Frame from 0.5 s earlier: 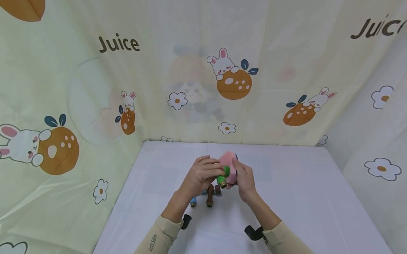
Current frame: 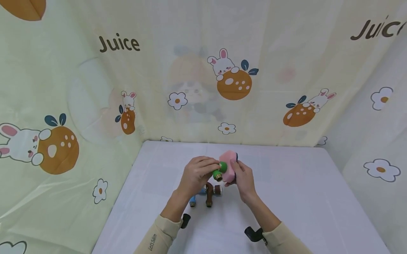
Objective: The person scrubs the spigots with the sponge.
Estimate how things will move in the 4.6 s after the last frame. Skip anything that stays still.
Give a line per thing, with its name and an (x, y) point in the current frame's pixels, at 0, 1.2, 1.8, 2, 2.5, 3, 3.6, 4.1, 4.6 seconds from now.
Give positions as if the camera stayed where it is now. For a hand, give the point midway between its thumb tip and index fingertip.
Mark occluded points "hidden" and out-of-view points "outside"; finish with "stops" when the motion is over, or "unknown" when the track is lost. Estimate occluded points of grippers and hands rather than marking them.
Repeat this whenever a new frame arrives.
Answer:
green spigot: (219, 171) (213, 160) (213, 159) (213, 160) (214, 161) (213, 163) (217, 174) (229, 186) (230, 191)
pink sponge with dark scouring side: (229, 165) (226, 165) (230, 164) (230, 164) (230, 165) (230, 165) (239, 162) (251, 164) (254, 170)
left hand: (225, 167) (218, 153) (216, 153) (217, 155) (221, 161) (221, 163) (224, 172) (236, 183) (237, 188)
right hand: (235, 161) (232, 158) (237, 159) (237, 159) (236, 159) (236, 160) (244, 159) (257, 157) (260, 164)

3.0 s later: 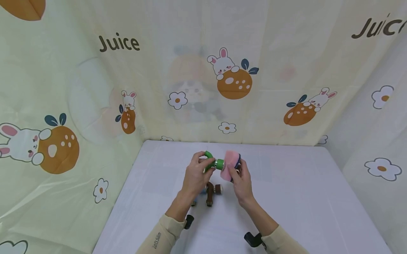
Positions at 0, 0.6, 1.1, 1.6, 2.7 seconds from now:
green spigot: (214, 162) (217, 173) (230, 185) (231, 191) (230, 192)
pink sponge with dark scouring side: (230, 164) (239, 161) (251, 163) (255, 169) (256, 175)
left hand: (221, 163) (224, 172) (237, 183) (238, 188) (236, 188)
right hand: (237, 160) (244, 158) (258, 157) (261, 163) (260, 169)

